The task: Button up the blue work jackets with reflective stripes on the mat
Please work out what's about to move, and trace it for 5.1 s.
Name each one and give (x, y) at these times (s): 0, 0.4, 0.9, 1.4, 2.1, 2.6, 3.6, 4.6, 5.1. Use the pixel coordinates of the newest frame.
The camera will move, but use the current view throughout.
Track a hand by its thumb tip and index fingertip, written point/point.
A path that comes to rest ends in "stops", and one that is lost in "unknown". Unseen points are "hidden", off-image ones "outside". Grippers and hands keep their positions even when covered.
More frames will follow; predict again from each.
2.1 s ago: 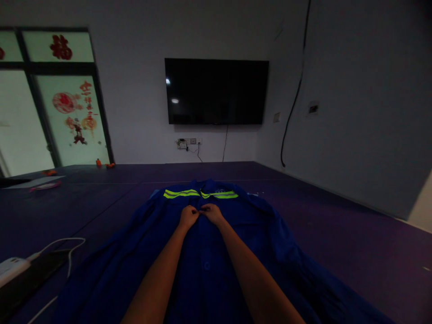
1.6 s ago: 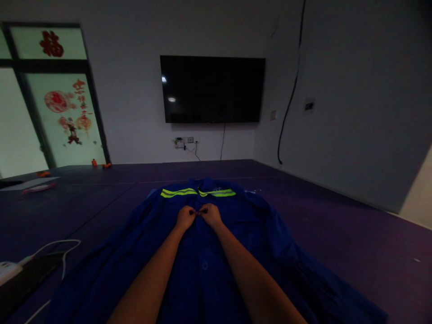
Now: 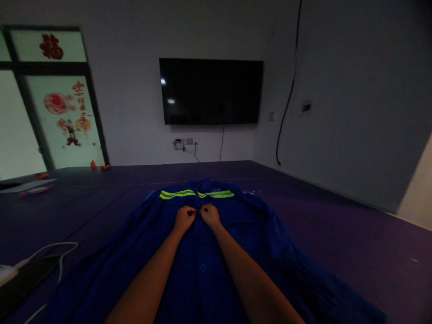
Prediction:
left hand: (194, 213)/(198, 213) (196, 216)/(198, 212) (197, 217)/(198, 213) (196, 216)/(198, 206) (197, 217)/(197, 203) (198, 216)/(198, 203) (197, 217)/(198, 203) (198, 216)/(198, 205) (197, 215)/(197, 208)

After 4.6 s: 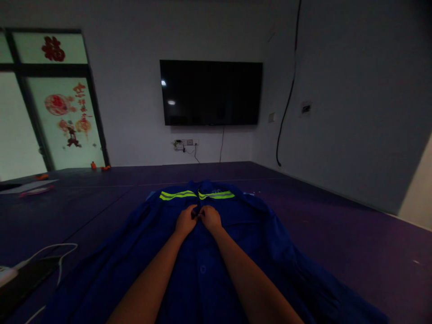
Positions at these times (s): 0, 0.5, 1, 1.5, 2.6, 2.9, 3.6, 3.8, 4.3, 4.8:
left hand: (198, 217)/(198, 206) (197, 216)/(197, 209) (197, 216)/(194, 218) (196, 216)/(194, 221) stops

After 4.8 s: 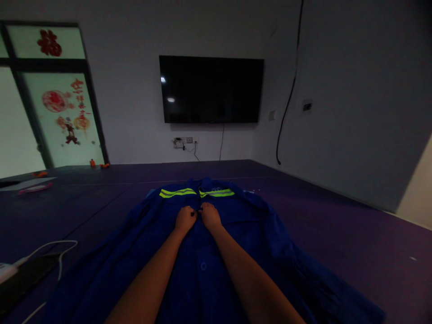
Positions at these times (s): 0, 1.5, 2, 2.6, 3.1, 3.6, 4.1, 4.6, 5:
left hand: (196, 213)/(195, 219) (202, 214)/(197, 223) (201, 216)/(192, 229) (199, 230)/(193, 239) stops
right hand: (201, 212)/(201, 209) (204, 204)/(204, 202) (205, 208)/(203, 219) (202, 227)/(201, 236) (200, 239)/(201, 241) (199, 239)/(200, 239) (198, 236)/(199, 233) (199, 235)/(200, 237) (199, 236)/(201, 237)

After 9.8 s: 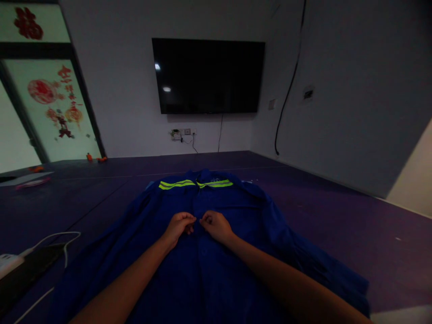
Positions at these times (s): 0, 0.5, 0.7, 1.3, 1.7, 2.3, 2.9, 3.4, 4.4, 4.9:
left hand: (197, 219)/(195, 223) (199, 216)/(195, 224) (200, 220)/(196, 225) (199, 219)/(195, 225) (199, 217)/(196, 221) (198, 220)/(198, 219) (194, 226)/(198, 219) (199, 225)/(198, 220) (198, 228)/(204, 221) (197, 227)/(204, 222)

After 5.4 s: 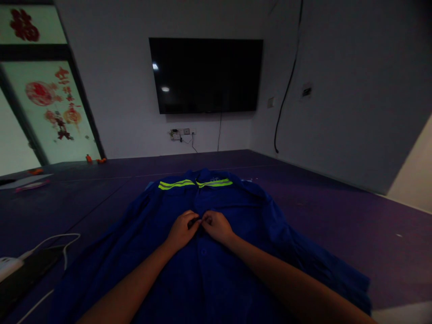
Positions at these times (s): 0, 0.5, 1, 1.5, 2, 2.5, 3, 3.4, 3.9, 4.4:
left hand: (201, 223)/(203, 221) (196, 220)/(197, 218) (195, 220)/(195, 223) (198, 219)/(195, 220) (197, 221)/(198, 223) (199, 227)/(203, 223) (197, 225)/(202, 222) (197, 224)/(202, 224) (197, 225)/(201, 225) (198, 224)/(196, 228)
right hand: (202, 223)/(201, 225) (202, 226)/(200, 224) (201, 225)/(200, 222) (200, 223)/(201, 224) (202, 222)/(202, 225) (203, 222)/(202, 226) (203, 221)/(201, 225) (204, 223)/(196, 211) (203, 224)/(200, 220) (203, 223)/(202, 221)

